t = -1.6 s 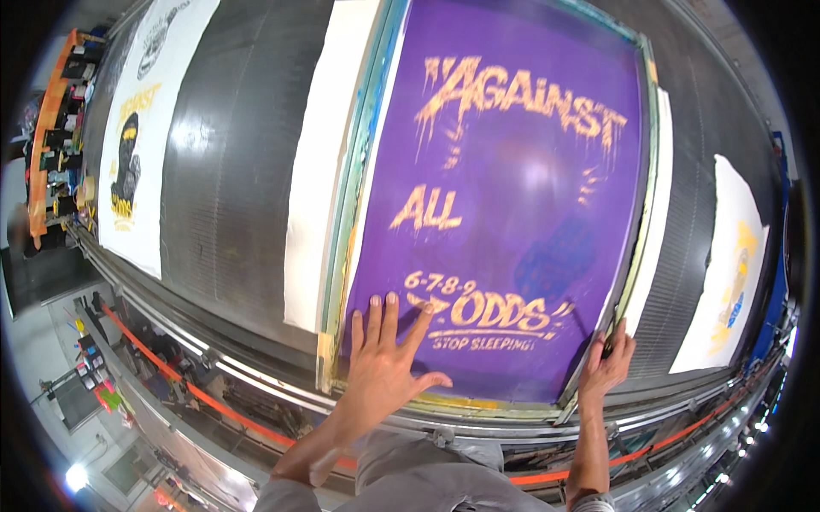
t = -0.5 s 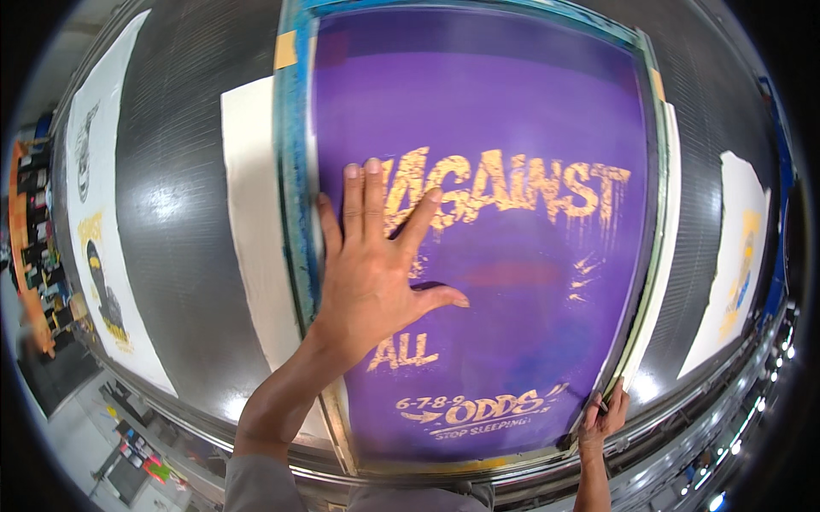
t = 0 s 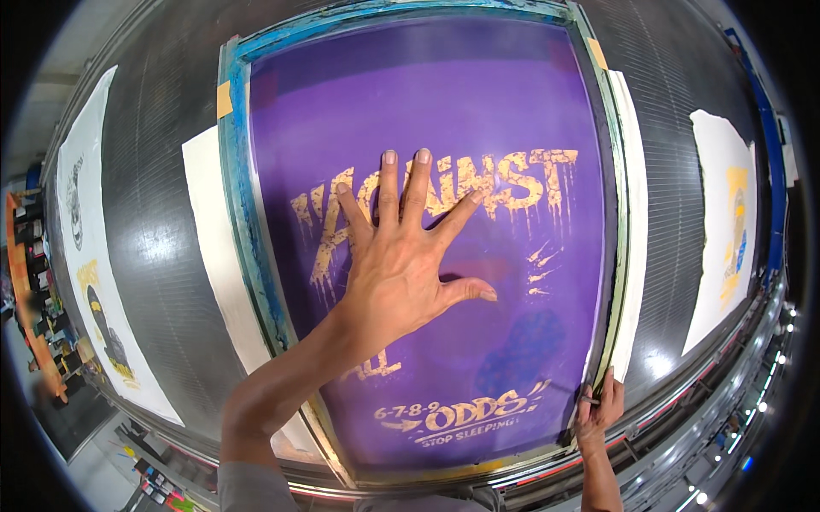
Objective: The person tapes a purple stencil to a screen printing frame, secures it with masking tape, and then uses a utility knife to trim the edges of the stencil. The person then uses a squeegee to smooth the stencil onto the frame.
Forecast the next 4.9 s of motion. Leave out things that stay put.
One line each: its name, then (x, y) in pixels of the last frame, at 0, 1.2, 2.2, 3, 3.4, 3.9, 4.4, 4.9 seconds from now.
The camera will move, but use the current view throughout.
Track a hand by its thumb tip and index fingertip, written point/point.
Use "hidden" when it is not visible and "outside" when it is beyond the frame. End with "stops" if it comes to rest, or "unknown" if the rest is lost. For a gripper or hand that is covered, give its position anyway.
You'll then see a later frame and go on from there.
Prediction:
red-handled screwdriver: (583, 397) (585, 398) (588, 392) (609, 402) (605, 414) (409, 458) (145, 405) (89, 347)
left hand: (484, 294)/(473, 193) (532, 234)/(543, 183) (525, 429)/(535, 379) (529, 425)/(541, 377) (541, 425)/(544, 375) (323, 505)/(303, 483) (244, 485)/(241, 480) (194, 466)/(196, 461)
right hand: (589, 388)/(613, 366) (579, 386)/(605, 364) (577, 374)/(602, 352) (573, 404)/(588, 410) (586, 393)/(593, 392) (416, 418)/(415, 392) (156, 397)/(148, 375) (106, 345)/(107, 339)

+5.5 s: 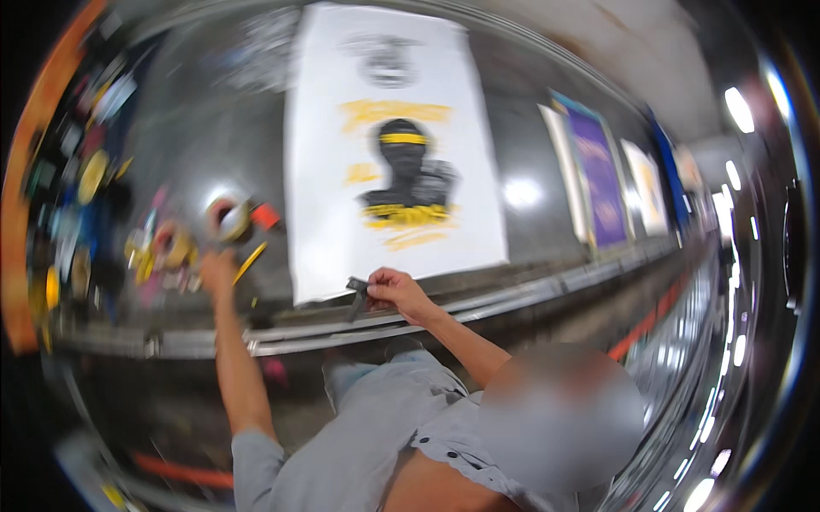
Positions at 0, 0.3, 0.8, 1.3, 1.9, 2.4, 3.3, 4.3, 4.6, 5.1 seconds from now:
purple screen printing frame: (594, 173) (594, 173) (594, 173) (594, 173) (601, 201) (603, 210) (604, 210) (601, 207) stops
yellow T-handle socket wrench: (233, 266) (204, 269) (533, 226) (551, 215) stops
gray metal T-shaped bracket: (359, 293) (485, 364) (558, 361) (602, 325) (641, 273) (640, 260) (627, 260) (624, 256) (614, 262) (608, 269)
left hand: (226, 252)/(217, 256) (213, 258)/(213, 256) (518, 224)/(509, 225) (535, 224)/(529, 224) (579, 256)/(570, 273) (584, 267)/(574, 285) (584, 266)/(579, 283) (582, 266)/(573, 280) (585, 265)/(576, 277) (583, 265)/(573, 271)
right hand: (370, 292)/(368, 287) (476, 358)/(473, 356) (546, 365)/(543, 361) (597, 329)/(595, 328) (636, 278)/(635, 279) (632, 256)/(630, 262) (623, 260)/(624, 266) (630, 248)/(624, 258) (619, 262)/(617, 272) (634, 244)/(632, 245)

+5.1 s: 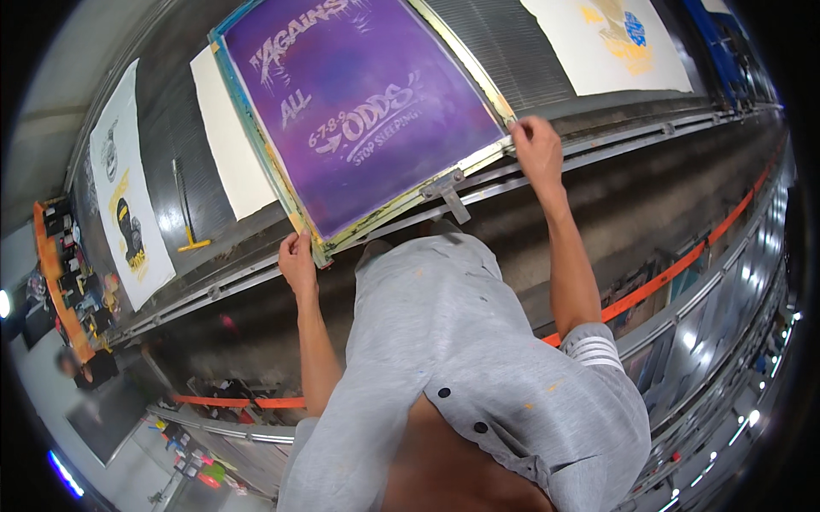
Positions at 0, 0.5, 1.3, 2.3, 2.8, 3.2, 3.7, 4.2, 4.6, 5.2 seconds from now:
purple screen printing frame: (348, 83) (339, 66) (335, 73) (336, 74) (336, 73) (339, 78) (340, 83) (333, 80) stops
yellow T-handle socket wrench: (184, 212) (184, 212) (184, 212) (184, 212) (184, 212) (184, 212) (184, 212) (184, 212) (192, 212) (428, 201)
left hand: (304, 229)/(304, 235) (288, 202)/(285, 206) (292, 203)/(275, 197) (292, 207)/(275, 198) (294, 209)/(273, 196) (298, 215)/(276, 201) (298, 219)/(275, 203) (225, 214)/(220, 210) (204, 226)/(201, 222) (456, 197)/(454, 187)
right hand: (509, 126)/(517, 128) (475, 115)/(489, 114) (471, 127)/(485, 115) (475, 132)/(485, 116) (475, 132)/(485, 116) (482, 137)/(492, 118) (487, 140)/(498, 124) (491, 141)/(513, 124) (511, 157)/(519, 145) (478, 192)/(468, 176)

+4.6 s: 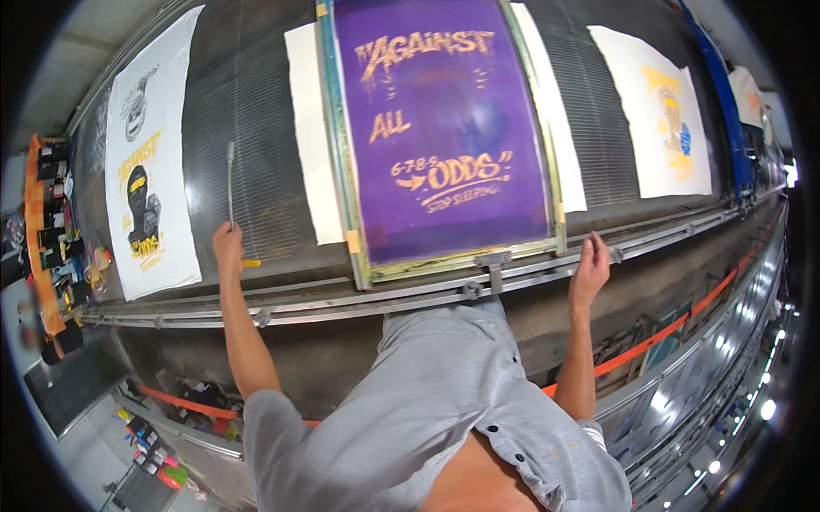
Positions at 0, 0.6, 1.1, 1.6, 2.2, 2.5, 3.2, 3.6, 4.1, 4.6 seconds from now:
yellow T-handle socket wrench: (232, 215) (544, 278) (596, 243) (583, 239) (585, 256) (570, 283) (545, 298) (538, 288) (524, 292) (526, 295)
left hand: (240, 233)/(236, 227) (558, 279)/(556, 271) (442, 261)/(445, 243) (440, 262)/(444, 248) (488, 290)/(470, 245) (482, 287)/(470, 243) (484, 293)/(471, 250) (483, 289)/(472, 247) (485, 288)/(472, 245) (481, 280)/(474, 255)
right hand: (582, 244)/(588, 234) (576, 279)/(569, 264) (628, 239)/(620, 241) (612, 231)/(606, 236) (624, 250)/(617, 251) (594, 282)/(593, 279) (561, 297)/(553, 278) (550, 286)/(583, 245) (554, 302)/(548, 280) (541, 289)/(537, 267)

